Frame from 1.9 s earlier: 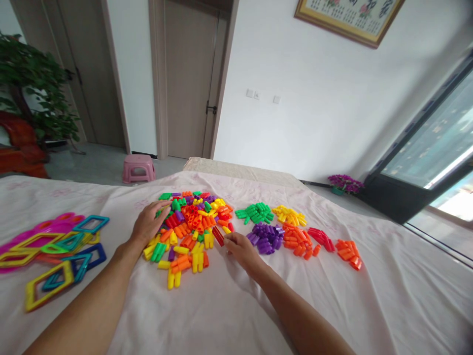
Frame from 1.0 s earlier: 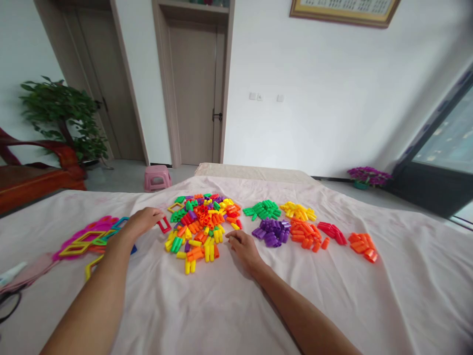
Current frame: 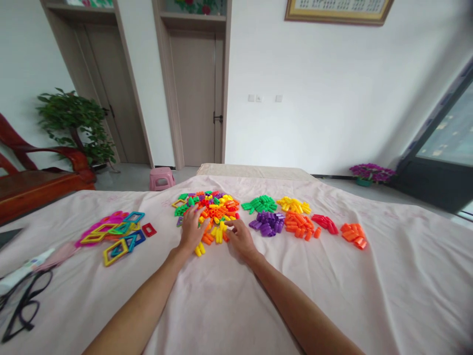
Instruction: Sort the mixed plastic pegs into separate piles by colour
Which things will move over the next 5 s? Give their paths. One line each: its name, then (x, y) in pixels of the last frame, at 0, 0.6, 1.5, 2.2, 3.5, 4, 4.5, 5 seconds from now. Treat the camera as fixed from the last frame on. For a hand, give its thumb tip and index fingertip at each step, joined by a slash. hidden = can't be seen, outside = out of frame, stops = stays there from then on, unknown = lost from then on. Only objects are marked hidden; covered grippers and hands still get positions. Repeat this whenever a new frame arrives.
yellow square magnetic frame tile: (178, 203) (178, 203) (178, 203) (178, 203) (157, 205) (155, 213) (154, 222) (152, 231)
left hand: (206, 221)/(204, 210) (189, 222)/(191, 218) (187, 222)/(192, 219) (174, 222)/(176, 214) (157, 207)/(156, 208) unknown
right hand: (229, 232)/(225, 226) (217, 246)/(216, 232) (224, 243)/(215, 236) (222, 244)/(217, 235) (221, 243)/(217, 236) (221, 242)/(217, 236) (220, 242)/(217, 235) (217, 244)/(215, 237)

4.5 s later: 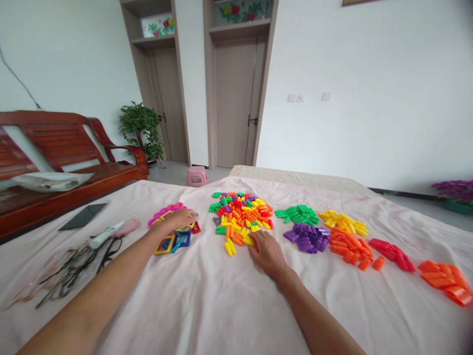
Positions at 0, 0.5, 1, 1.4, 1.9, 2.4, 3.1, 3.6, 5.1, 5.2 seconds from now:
yellow plastic peg: hidden hidden (255, 235) (305, 202) (354, 210) hidden hidden hidden hidden hidden
yellow plastic peg: hidden hidden hidden (255, 234) (255, 234) (255, 234) (255, 234) (268, 234) hidden hidden
left hand: (195, 216)/(192, 216) (181, 210)/(174, 210) (219, 209)/(215, 203) (222, 214)/(219, 210) stops
right hand: (251, 247)/(248, 239) (249, 248)/(247, 240) (257, 240)/(255, 229) (304, 207)/(303, 200) (357, 216)/(350, 209) (365, 219)/(352, 212) (262, 238)/(252, 232) (269, 237)/(264, 229) (283, 217)/(279, 217) (265, 230)/(259, 228)

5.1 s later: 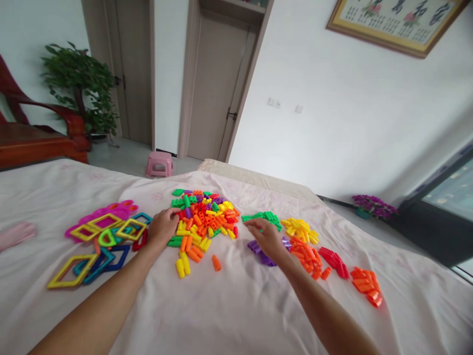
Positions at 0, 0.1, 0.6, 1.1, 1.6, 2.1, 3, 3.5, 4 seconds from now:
yellow plastic peg: (205, 244) (205, 244) (204, 250) (205, 255) (211, 251) (210, 252) (212, 253) (251, 216) (309, 220)
right hand: (250, 227)/(245, 226) (229, 243)/(223, 240) (212, 254)/(207, 250) (206, 261)/(202, 253) (218, 248)/(212, 244) (213, 253)/(210, 250) (215, 253)/(212, 247) (255, 220)/(254, 214) (315, 221)/(315, 222)

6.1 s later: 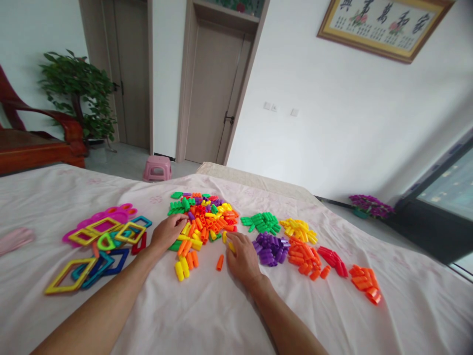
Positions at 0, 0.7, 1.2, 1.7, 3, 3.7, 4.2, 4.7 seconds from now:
yellow plastic peg: (231, 247) (233, 247) (310, 223) hidden hidden hidden hidden hidden
yellow plastic peg: (225, 237) (225, 237) (225, 237) (225, 237) (227, 244) (316, 231) hidden hidden
right hand: (232, 249)/(224, 235) (236, 248)/(232, 249) (311, 225)/(308, 220) unknown

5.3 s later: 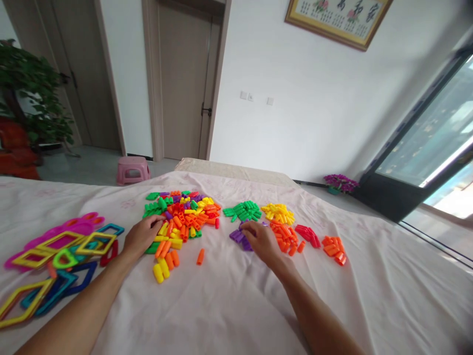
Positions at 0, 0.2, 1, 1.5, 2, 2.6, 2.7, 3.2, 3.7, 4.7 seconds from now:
orange plastic peg: (200, 256) (200, 256) (245, 234) (291, 229) (293, 239) hidden hidden hidden hidden hidden
red plastic peg: (217, 223) (217, 223) (217, 223) (217, 223) (217, 223) (217, 223) (217, 223) (223, 222) (310, 226) hidden
right hand: (245, 231)/(240, 229) (215, 258)/(207, 246) (245, 237)/(240, 235) (293, 231)/(289, 230) (298, 241)/(293, 237) (238, 240)/(231, 237) (226, 241)/(220, 236) (228, 226)/(225, 226) (314, 227)/(311, 224) (297, 222)/(293, 217)

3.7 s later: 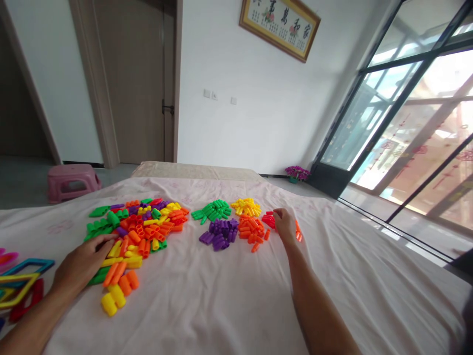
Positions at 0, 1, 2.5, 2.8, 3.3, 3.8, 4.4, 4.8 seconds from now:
orange plastic peg: hidden hidden (237, 206) (256, 216) (258, 226) (258, 230) hidden hidden
right hand: (275, 214)/(273, 212) (261, 213)/(258, 209) (233, 211)/(233, 203) (257, 217)/(256, 215) (260, 227)/(257, 224) (259, 225)/(257, 225) (187, 252)/(175, 243) (165, 257)/(159, 245)

